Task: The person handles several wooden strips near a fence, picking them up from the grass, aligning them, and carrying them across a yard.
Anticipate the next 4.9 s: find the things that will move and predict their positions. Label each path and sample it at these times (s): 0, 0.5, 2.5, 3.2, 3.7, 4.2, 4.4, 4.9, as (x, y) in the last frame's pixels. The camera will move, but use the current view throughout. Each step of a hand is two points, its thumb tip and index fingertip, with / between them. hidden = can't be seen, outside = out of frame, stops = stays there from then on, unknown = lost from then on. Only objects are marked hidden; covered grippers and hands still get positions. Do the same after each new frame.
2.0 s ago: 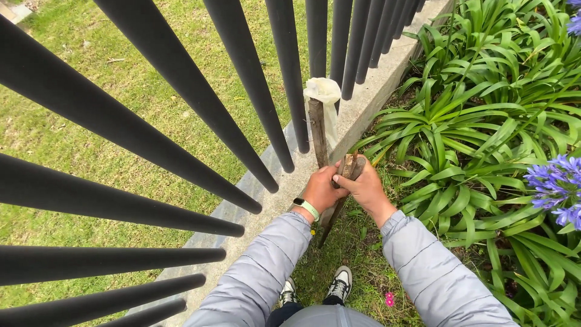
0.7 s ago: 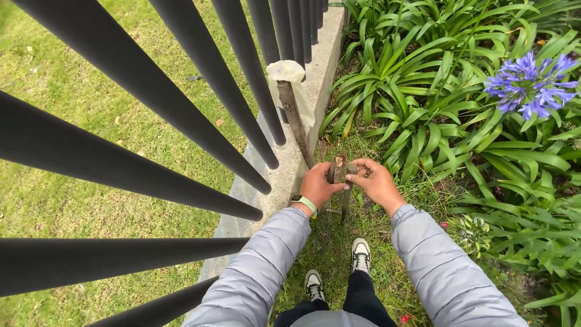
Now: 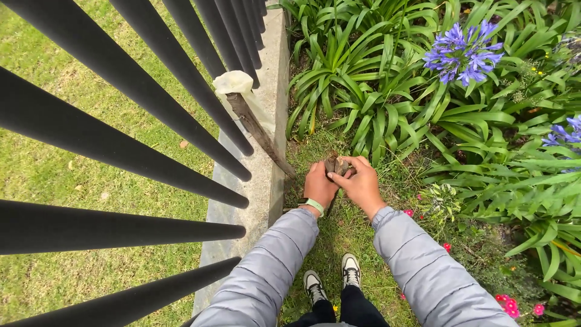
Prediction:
bundle of wooden strips: (336, 170) (354, 164) hidden (341, 150) (351, 155) (347, 164) (344, 163) (340, 156)
left hand: (339, 178)/(330, 173) (349, 173)/(346, 165) (294, 191)/(299, 185) (332, 138)/(332, 124) (366, 152)/(349, 124) (362, 158)/(349, 135) (358, 160)/(344, 135) (352, 153)/(327, 123)
right hand: (332, 176)/(343, 160) (345, 167)/(358, 151) unknown

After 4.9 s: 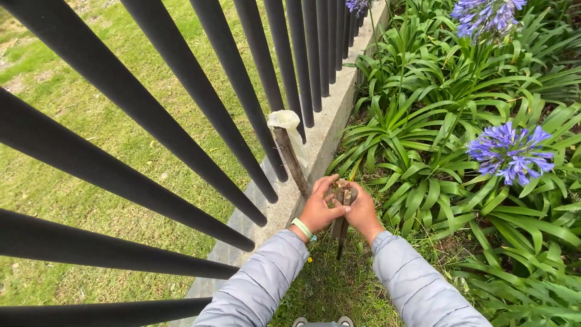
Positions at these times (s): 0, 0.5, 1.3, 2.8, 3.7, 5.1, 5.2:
bundle of wooden strips: (342, 209) (347, 204) (352, 191) outside hidden hidden hidden
left hand: (350, 209)/(339, 177) (290, 181)/(281, 168) (331, 172)/(328, 152) outside unknown
right hand: (332, 205)/(340, 189) (339, 192)/(349, 178) (350, 178)/(363, 169) outside unknown

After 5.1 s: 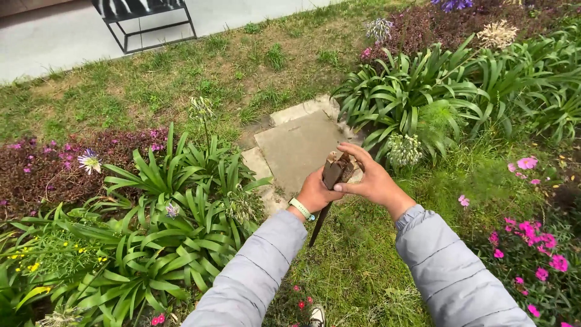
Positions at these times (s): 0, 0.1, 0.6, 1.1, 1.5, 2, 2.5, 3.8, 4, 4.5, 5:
bundle of wooden strips: (332, 183) (320, 167) (279, 123) (279, 69) (261, 41) (239, 12) (202, 8) (78, 24) (50, 13) (5, 6) outside
left hand: (345, 192)/(339, 180) (336, 171)/(329, 161) (289, 119)/(281, 115) (271, 59)/(263, 58) (236, 37)/(229, 39) (200, 17)/(198, 20) (171, 13)/(169, 17) (52, 32)/(56, 47) (34, 25)/(40, 38) outside/(1, 38) outside
right hand: (335, 190)/(339, 148) (333, 165)/(336, 130) (322, 98)/(321, 83) (286, 84)/(282, 65) (263, 52)/(256, 37) (241, 19)/(235, 14) (208, 11)/(201, 9) (82, 14)/(78, 14) (58, 9)/(60, 15) outside/(6, 10) outside

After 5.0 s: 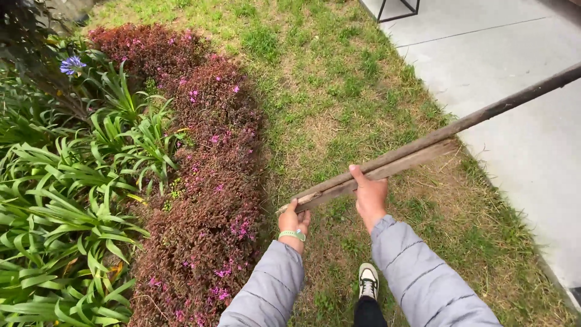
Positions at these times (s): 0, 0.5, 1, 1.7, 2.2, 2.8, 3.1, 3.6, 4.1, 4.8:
bundle of wooden strips: (395, 161) (392, 65) (349, 18) outside outside outside outside outside outside outside
left hand: (297, 197)/(293, 205) (327, 112)/(315, 108) (330, 76)/(317, 60) (296, 24)/(288, 21) outside outside outside outside outside outside
right hand: (347, 167)/(364, 166) (355, 98)/(363, 93) (320, 53)/(327, 51) (287, 5)/(291, 5) outside outside outside outside outside outside

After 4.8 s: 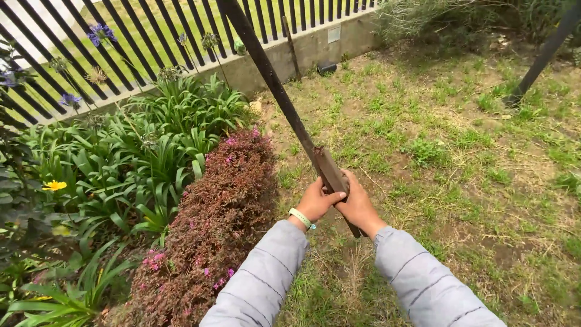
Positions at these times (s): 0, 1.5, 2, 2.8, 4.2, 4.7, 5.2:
bundle of wooden strips: (318, 159) (323, 27) (310, 14) (297, 5) (287, 56) (289, 63) (288, 63)
left hand: (344, 195)/(336, 183) (341, 32)/(335, 33) (323, 16)/(320, 15) (309, 6)/(305, 6) (290, 56)/(290, 57) (291, 63)/(289, 65) (290, 67)/(288, 68)
right hand: (334, 201)/(339, 170) (347, 29)/(339, 27) (323, 22)/(319, 19) (308, 9)/(305, 8) (291, 59)/(291, 59) (291, 64)/(292, 65) (291, 65)/(293, 65)

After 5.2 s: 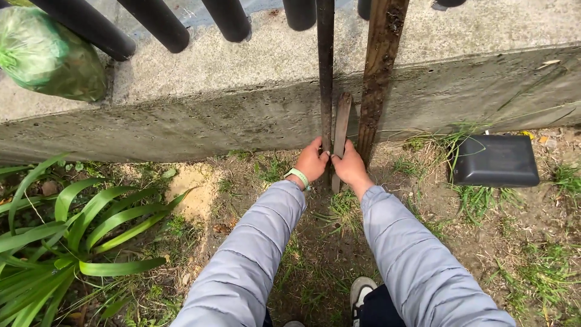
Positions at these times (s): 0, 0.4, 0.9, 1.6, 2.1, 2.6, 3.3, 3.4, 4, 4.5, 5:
bundle of wooden strips: (333, 118) (335, 120) (338, 117) (337, 79) (337, 79) (337, 79) hidden hidden hidden hidden hidden
left hand: (328, 153)/(325, 140) (330, 155)/(324, 145) (301, 168)/(289, 153) (91, 196)/(109, 162) unknown
right hand: (333, 156)/(346, 142) (338, 156)/(350, 143) (320, 171)/(329, 166) (250, 237)/(279, 187) unknown

